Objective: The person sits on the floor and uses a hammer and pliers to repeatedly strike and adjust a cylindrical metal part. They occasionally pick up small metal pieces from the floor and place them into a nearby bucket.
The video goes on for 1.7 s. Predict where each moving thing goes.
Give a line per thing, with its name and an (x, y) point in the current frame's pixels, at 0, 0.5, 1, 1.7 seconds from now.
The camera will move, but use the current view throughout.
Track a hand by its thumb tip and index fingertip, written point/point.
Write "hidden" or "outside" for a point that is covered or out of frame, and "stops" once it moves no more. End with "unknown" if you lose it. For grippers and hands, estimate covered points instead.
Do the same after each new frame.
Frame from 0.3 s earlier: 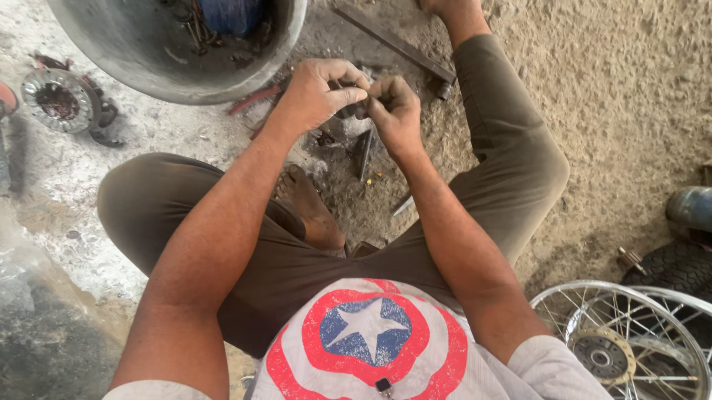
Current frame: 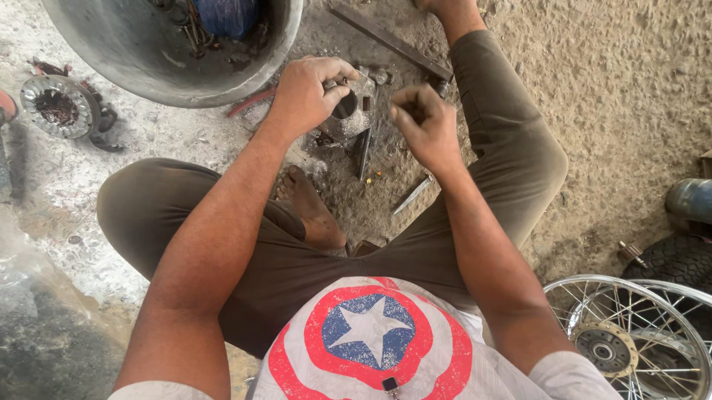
small dark metal piece: (334, 82) (248, 38) hidden hidden
left hand: (349, 91)/(356, 78) (277, 23)/(266, 29) (345, 56)/(326, 17) (336, 59)/(328, 36)
right hand: (394, 111)/(398, 105) (378, 117)/(382, 114) (408, 89)/(428, 68) (412, 87)/(412, 79)

